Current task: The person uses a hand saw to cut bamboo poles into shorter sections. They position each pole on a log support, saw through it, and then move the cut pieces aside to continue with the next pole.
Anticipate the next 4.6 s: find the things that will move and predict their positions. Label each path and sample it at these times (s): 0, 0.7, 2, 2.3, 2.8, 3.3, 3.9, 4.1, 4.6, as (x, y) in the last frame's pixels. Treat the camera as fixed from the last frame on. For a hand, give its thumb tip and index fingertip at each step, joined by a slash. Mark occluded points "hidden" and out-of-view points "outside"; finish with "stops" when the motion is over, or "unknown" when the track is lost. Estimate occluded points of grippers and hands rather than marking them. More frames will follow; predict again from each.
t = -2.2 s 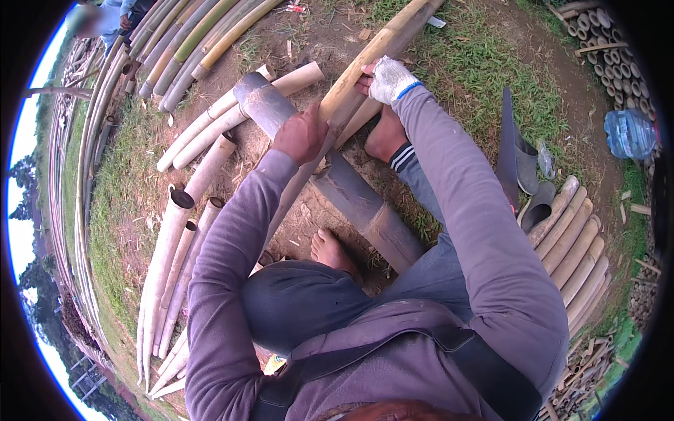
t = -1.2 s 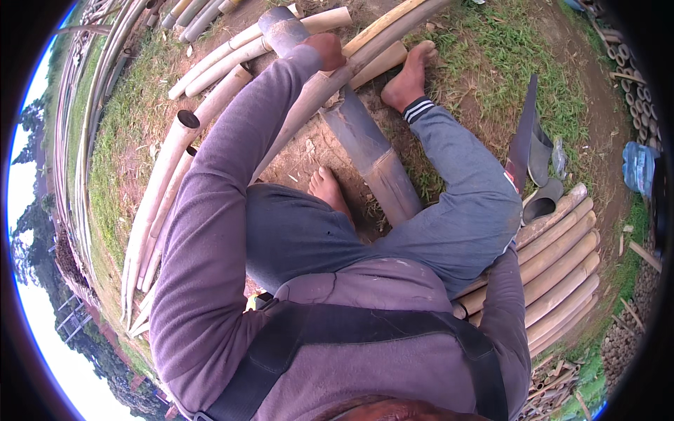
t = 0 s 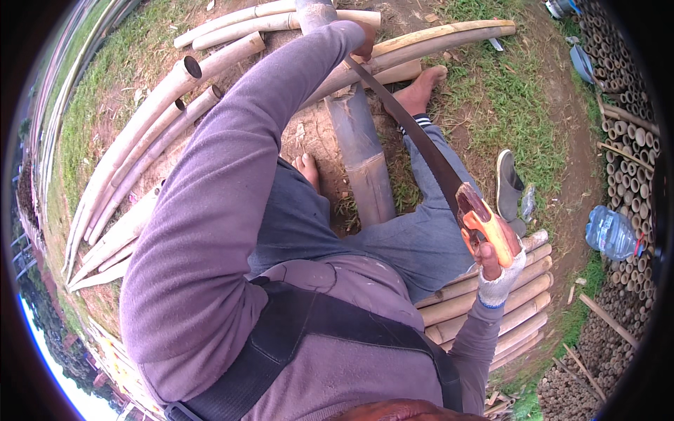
hand saw with orange handle: (448, 177) (420, 159) (393, 138) (393, 143) (386, 114) (355, 117) (355, 117) (353, 121) (363, 141)
flat bamboo measuring strip: (432, 33) (430, 32) (473, 32) (525, 118) (487, 167) stops
long tan bamboo pole: (374, 65) (368, 65) (439, 59) (439, 59) (367, 67) (311, 94) (301, 91) stops
left hand: (369, 63)/(349, 53) (367, 63)/(356, 49) (415, 46)/(401, 31) (458, 96)/(458, 65) (278, 124)/(274, 91) (248, 126)/(253, 88) (248, 126)/(251, 94) (245, 128)/(249, 90) (244, 130)/(249, 91)
right hand: (487, 245)/(490, 221) (450, 213)/(460, 192) (407, 177)/(422, 159) (406, 177)/(420, 158) (409, 173)/(418, 154) (377, 179)/(386, 162) (378, 178)/(389, 156) (380, 184)/(389, 161) (384, 202)/(394, 179)

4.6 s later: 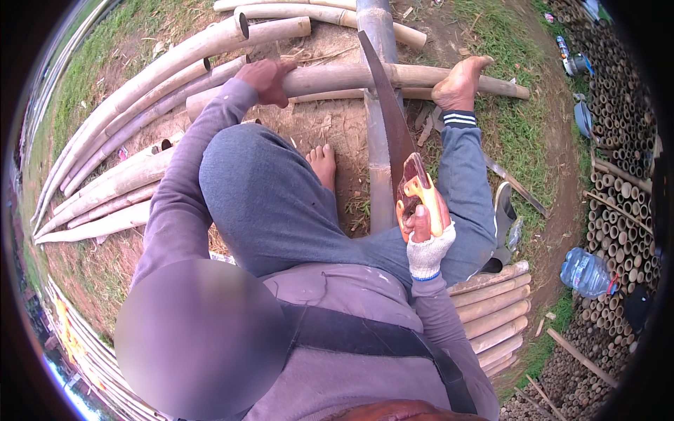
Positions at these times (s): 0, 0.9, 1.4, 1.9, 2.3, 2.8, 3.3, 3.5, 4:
hand saw with orange handle: (400, 142) (406, 152) (401, 149) (396, 133) (395, 81) (390, 73) (398, 84) (392, 113) (397, 86)
right hand: (417, 200)/(425, 181) (423, 214)/(427, 218) (418, 212)/(421, 215) (412, 193)/(415, 197) (407, 129)/(412, 132) (409, 121)/(415, 126) (407, 141)/(412, 144) (416, 174)/(420, 177) (409, 139)/(414, 142)

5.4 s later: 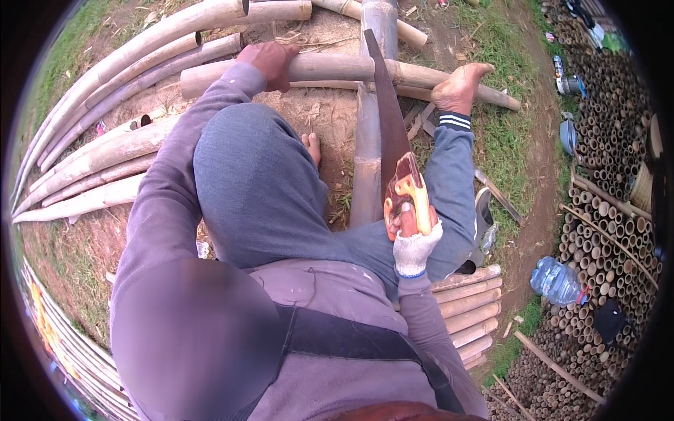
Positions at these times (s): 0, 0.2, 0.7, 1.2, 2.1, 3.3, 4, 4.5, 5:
hand saw with orange handle: (394, 139) (393, 68) (390, 82) (400, 104) (404, 97) (399, 74) (395, 119) (393, 96) (395, 76)
long tan bamboo pole: (362, 68) (369, 68) (366, 68) (390, 69) (394, 67) (395, 66) (387, 67) (391, 68) (396, 68)
left hand: (276, 83)/(289, 56) (281, 79)/(294, 53) (287, 82)/(300, 55) (277, 81)/(288, 49) stops
right hand: (406, 199)/(408, 202) (402, 117)/(406, 118) (406, 138)/(408, 142) (408, 158)/(409, 157) (401, 140)/(406, 143) (397, 106)/(401, 113) (396, 164)/(402, 164) (397, 138)/(402, 143) (398, 113)/(402, 119)

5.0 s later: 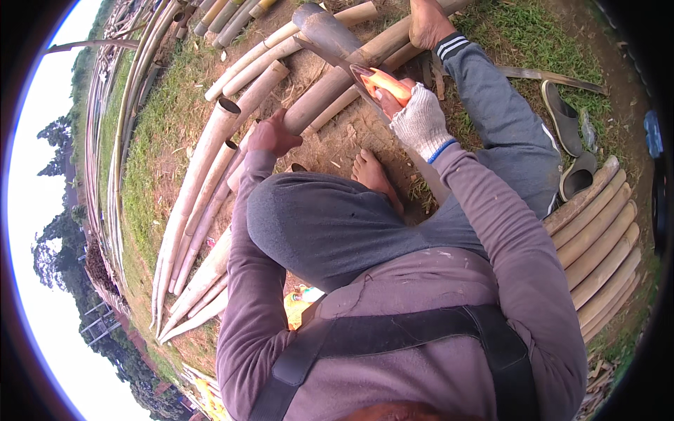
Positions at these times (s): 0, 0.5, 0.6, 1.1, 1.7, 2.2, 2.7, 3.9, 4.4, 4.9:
hand saw with orange handle: (352, 71) (351, 69) (368, 89) (351, 71) (364, 87) (352, 69) (349, 65) (372, 99) (359, 86) (358, 83)
right hand: (380, 95)/(395, 93) (382, 94)/(397, 93) (405, 120)/(417, 119) (386, 98)/(400, 99) (400, 112)/(414, 109) (378, 93)/(397, 93) (372, 84)/(390, 82) (409, 128)/(422, 122) (393, 115)/(408, 111) (392, 109)/(407, 106)

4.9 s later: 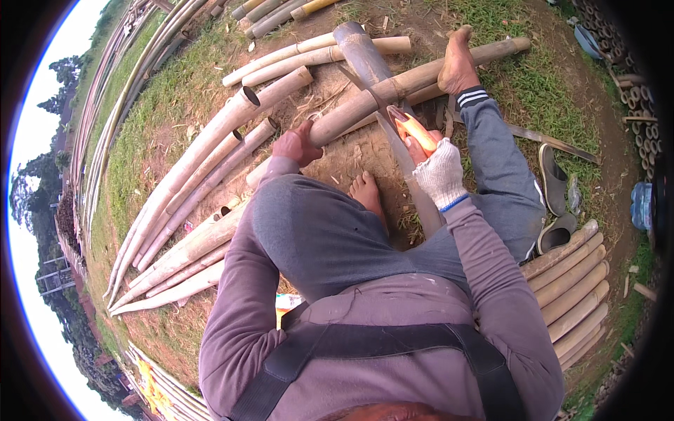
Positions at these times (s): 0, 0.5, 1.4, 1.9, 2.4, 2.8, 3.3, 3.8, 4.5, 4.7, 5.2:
hand saw with orange handle: (388, 109) (390, 112) (363, 140) (390, 171) (406, 177) (357, 159) (360, 152) (374, 159) stops
long tan bamboo pole: (395, 88) (398, 89) (440, 66) (440, 66) (440, 66) (440, 66) (440, 66) (453, 64) (460, 69) (471, 90) (493, 79)
short bamboo section: hidden hidden (206, 335) (251, 364) (270, 378) (262, 373) (236, 392) hidden hidden hidden hidden
left hand: (318, 152)/(310, 124) (321, 153)/(313, 131) (256, 256)/(240, 254) (259, 337)/(255, 350) (279, 359)/(278, 375) (274, 345)/(260, 358) (227, 178)/(220, 162) (363, 116)/(360, 82) (399, 122)/(380, 96) (435, 156)/(405, 133) (451, 126)/(431, 121)
right hand: (409, 141)/(422, 141) (414, 142)/(425, 143) (406, 179)/(395, 163) (405, 208)/(395, 187) (406, 203)/(391, 177) (394, 209)/(380, 189) (407, 182)/(407, 158) (431, 147)/(439, 147) (426, 133)/(428, 135) (461, 113)/(443, 116) (479, 128)/(472, 115)

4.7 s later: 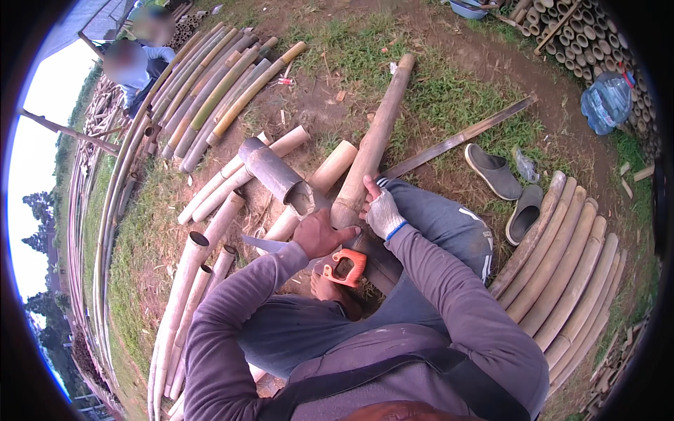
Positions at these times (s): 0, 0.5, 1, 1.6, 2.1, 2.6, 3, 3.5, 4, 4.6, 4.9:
long tan bamboo pole: (375, 142) (381, 127) (222, 124) (204, 137) (226, 125) (509, 130) (596, 330) (561, 383) (600, 309) hidden hidden
left hand: (356, 232)/(327, 221) (343, 211)/(335, 207) (69, 161)/(86, 141) (74, 160)/(80, 154) (119, 173)/(124, 173) (269, 228)/(272, 201) (298, 225)/(305, 203) (263, 226)/(264, 205) (263, 214)/(256, 189) (269, 317)/(269, 314) (260, 308)/(256, 306)
right hand: (367, 177)/(359, 183) (373, 195)/(369, 181) (350, 281)/(338, 237) (349, 288)/(334, 245) (352, 280)/(340, 238) (495, 235)/(520, 179) (565, 361)/(588, 355) (535, 404)/(545, 403) (593, 311)/(605, 306) (416, 193)/(417, 170) (420, 198)/(425, 176)

